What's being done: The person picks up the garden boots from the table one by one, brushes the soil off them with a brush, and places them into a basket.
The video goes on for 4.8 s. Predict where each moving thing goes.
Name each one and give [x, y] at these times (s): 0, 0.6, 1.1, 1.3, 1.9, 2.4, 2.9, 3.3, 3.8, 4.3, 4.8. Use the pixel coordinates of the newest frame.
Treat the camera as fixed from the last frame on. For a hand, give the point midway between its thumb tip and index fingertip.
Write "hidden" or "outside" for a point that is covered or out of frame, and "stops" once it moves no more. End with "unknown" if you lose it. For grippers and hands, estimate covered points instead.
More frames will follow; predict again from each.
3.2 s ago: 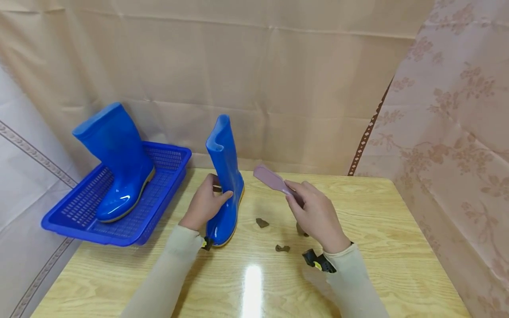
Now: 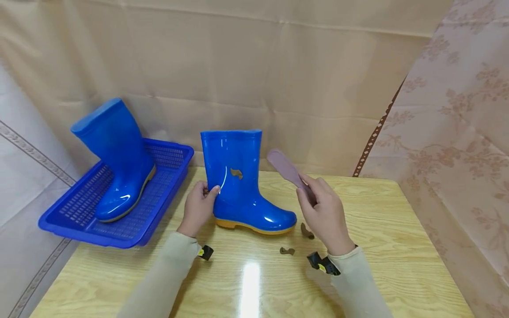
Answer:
mauve cleaning brush: [292, 175] [278, 183] [278, 182] [278, 181] [269, 184] [268, 178] [263, 181] stops
left hand: [217, 188] [220, 170] [212, 164] [208, 165] [215, 164] [215, 171] [220, 178] stops
right hand: [298, 183] [287, 191] [286, 189] [285, 189] [277, 190] stops

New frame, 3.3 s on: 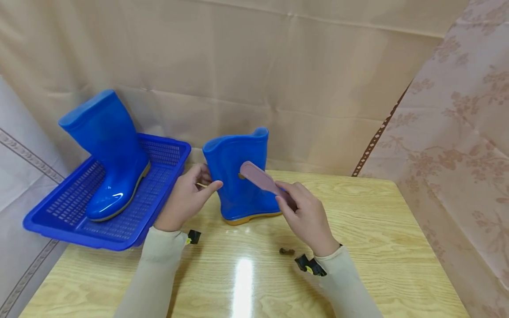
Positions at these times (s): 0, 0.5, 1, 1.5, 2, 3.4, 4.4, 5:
mauve cleaning brush: [265, 182] [267, 181] [267, 184] [268, 185] [260, 181] [258, 186] [259, 192] [254, 187]
right hand: [276, 191] [277, 191] [276, 192] [277, 191] [270, 188] [267, 192] [268, 199] [263, 193]

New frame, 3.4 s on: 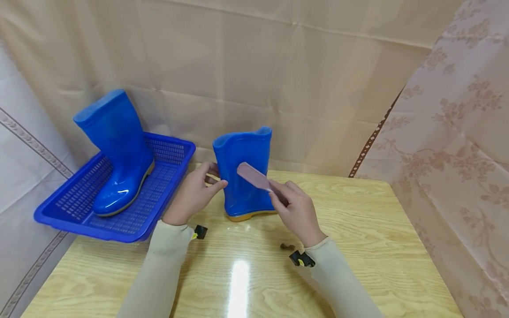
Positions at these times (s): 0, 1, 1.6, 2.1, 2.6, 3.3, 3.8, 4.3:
mauve cleaning brush: [262, 182] [263, 188] [258, 183] [268, 191] [260, 182] [271, 183] [265, 187] [267, 190]
right hand: [270, 188] [271, 195] [267, 189] [277, 197] [269, 189] [279, 189] [274, 191] [277, 193]

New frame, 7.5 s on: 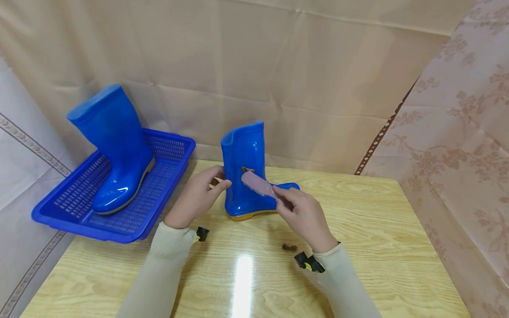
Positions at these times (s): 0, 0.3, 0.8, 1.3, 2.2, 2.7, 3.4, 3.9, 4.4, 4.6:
blue rubber boot: [247, 176] [247, 176] [247, 175] [248, 178] [246, 176] [249, 178] [247, 177] [251, 180] [245, 169] [237, 161]
mauve cleaning brush: [266, 188] [270, 179] [265, 189] [269, 180] [264, 185] [281, 179] [307, 186] [313, 189] [329, 196] [328, 200]
brown soil clump: [247, 170] [245, 169] [248, 169] [247, 172] [234, 270] stops
left hand: [232, 177] [232, 177] [233, 178] [232, 177] [229, 174] [228, 176] [229, 178] [240, 190] [227, 182] [215, 175]
right hand: [276, 194] [279, 188] [277, 192] [279, 188] [274, 192] [289, 194] [312, 203] [321, 207] [336, 212] [336, 214]

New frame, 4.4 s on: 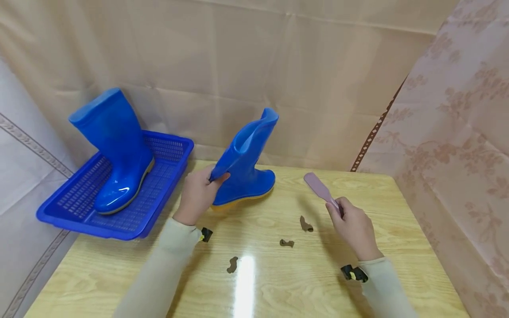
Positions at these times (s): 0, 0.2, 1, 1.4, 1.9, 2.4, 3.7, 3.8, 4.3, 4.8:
blue rubber boot: [242, 167] [233, 159] [212, 150] [183, 143] [137, 134] [112, 136] [129, 159] [127, 161] [123, 176] [120, 175]
mauve cleaning brush: [324, 192] [324, 196] [329, 202] [330, 203] [334, 203] [334, 203] [329, 202] stops
left hand: [224, 179] [213, 173] [196, 165] [170, 158] [126, 148] [102, 146] [122, 168] [119, 172] [116, 200] [200, 203]
right hand: [331, 208] [331, 210] [338, 213] [339, 214] [342, 213] [343, 214] [337, 211] stops

